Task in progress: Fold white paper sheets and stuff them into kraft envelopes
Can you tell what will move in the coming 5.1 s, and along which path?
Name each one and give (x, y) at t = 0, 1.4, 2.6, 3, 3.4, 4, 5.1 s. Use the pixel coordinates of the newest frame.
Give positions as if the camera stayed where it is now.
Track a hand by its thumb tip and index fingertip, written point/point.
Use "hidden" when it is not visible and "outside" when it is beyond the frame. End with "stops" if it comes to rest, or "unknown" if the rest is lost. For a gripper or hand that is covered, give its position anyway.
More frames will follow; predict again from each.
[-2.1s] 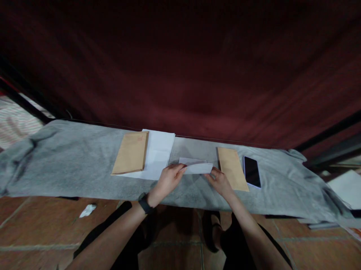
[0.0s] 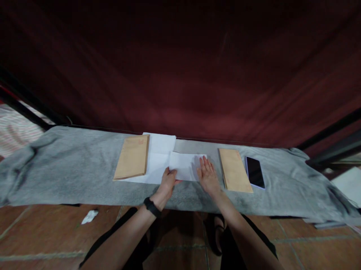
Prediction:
white folded paper sheet: (188, 167) (190, 160) (193, 169) (193, 166) (194, 166) (194, 172) (195, 167)
left hand: (177, 172)/(177, 168) (177, 160)/(179, 162) (183, 176)/(184, 174) (182, 171)/(182, 170) (181, 170)/(183, 172) (185, 189)/(189, 186) (182, 167)/(182, 160)
right hand: (198, 170)/(200, 160) (186, 173)/(182, 164) (207, 176)/(205, 178) (205, 172)/(204, 173) (206, 173)/(204, 174) (208, 182)/(209, 187) (208, 170)/(207, 171)

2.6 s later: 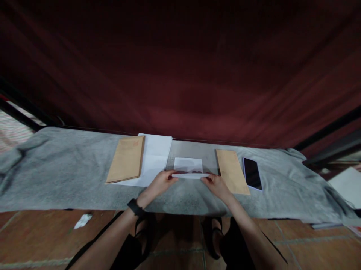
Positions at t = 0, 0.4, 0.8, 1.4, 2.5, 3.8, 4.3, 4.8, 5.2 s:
left hand: (179, 179)/(180, 176) (177, 173)/(178, 172) (177, 173)/(178, 174) (181, 192)/(185, 189) (177, 169)/(178, 162) (177, 168)/(179, 165) (177, 168)/(181, 165) stops
right hand: (203, 178)/(201, 180) (202, 174)/(200, 175) (203, 175)/(200, 176) (205, 184)/(205, 190) (204, 172)/(204, 173) (204, 169)/(207, 167) (191, 171)/(190, 163) (190, 174)/(193, 164) (190, 174)/(194, 164)

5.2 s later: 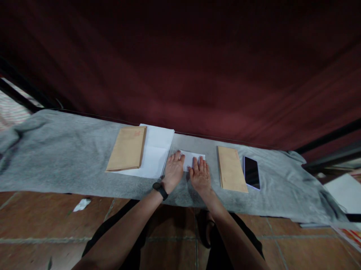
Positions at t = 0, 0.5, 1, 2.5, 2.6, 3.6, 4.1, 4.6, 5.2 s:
left hand: (180, 162)/(183, 157) (190, 168)/(190, 158) (189, 168)/(188, 158) (193, 186)/(194, 176) (193, 186)/(194, 176) (194, 178)/(195, 173) (191, 170)/(194, 159) (189, 169)/(192, 158) (191, 170)/(191, 160)
right hand: (191, 169)/(196, 159) (195, 170)/(197, 159) (199, 170)/(203, 160) (193, 177)/(191, 167) (192, 178)/(191, 167) (200, 169)/(198, 161) (191, 162)/(191, 155) (190, 162)/(191, 155) (195, 165)/(198, 156)

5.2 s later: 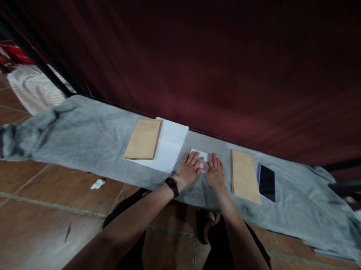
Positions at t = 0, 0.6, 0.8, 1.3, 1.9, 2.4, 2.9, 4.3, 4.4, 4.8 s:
white folded paper sheet: (202, 161) (203, 162) (204, 162) (203, 161) (203, 161) (203, 162) (203, 161) (210, 155) (217, 156) (206, 159)
left hand: (202, 169)/(203, 159) (201, 170)/(202, 160) (200, 170)/(202, 160) (199, 169)/(203, 160) (197, 167)/(197, 156) (195, 166)/(195, 154) (201, 172)/(206, 161) (203, 166)/(208, 151) (202, 164)/(212, 150) (197, 166)/(203, 163)
right hand: (206, 165)/(210, 156) (209, 167)/(217, 159) (210, 168)/(217, 160) (204, 167)/(207, 156) (208, 169)/(212, 159) (212, 169)/(218, 161) (203, 167)/(204, 157) (220, 159)/(221, 158) (223, 159)/(225, 159) (216, 164)/(215, 164)

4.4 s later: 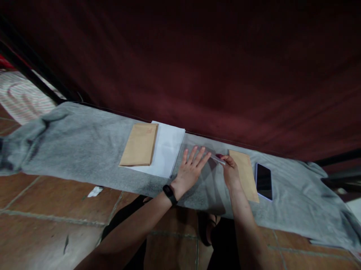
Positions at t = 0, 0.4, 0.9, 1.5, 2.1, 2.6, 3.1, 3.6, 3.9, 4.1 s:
white folded paper sheet: (214, 158) (203, 162) (202, 165) stops
left hand: (200, 167)/(210, 154) (195, 170)/(201, 166) (201, 176)/(206, 171) (200, 172)/(201, 162) (199, 168)/(196, 156) (193, 166)/(190, 154) (201, 178)/(203, 167) (198, 175)/(202, 167) stops
right hand: (220, 161)/(222, 161) (214, 166)/(212, 166) (208, 165)/(204, 161) (202, 170)/(203, 160) (206, 170)/(209, 160) (208, 171)/(214, 162) (210, 171)/(215, 162) (213, 172)/(217, 163) (214, 172)/(217, 162) (204, 173)/(205, 163)

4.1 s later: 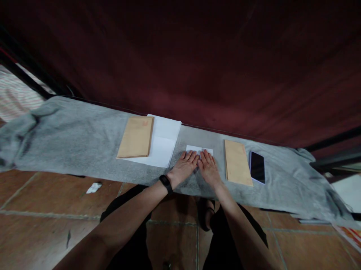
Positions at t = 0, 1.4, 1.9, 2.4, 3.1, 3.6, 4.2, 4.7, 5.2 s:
left hand: (194, 165)/(200, 158) (187, 155)/(189, 145) unknown

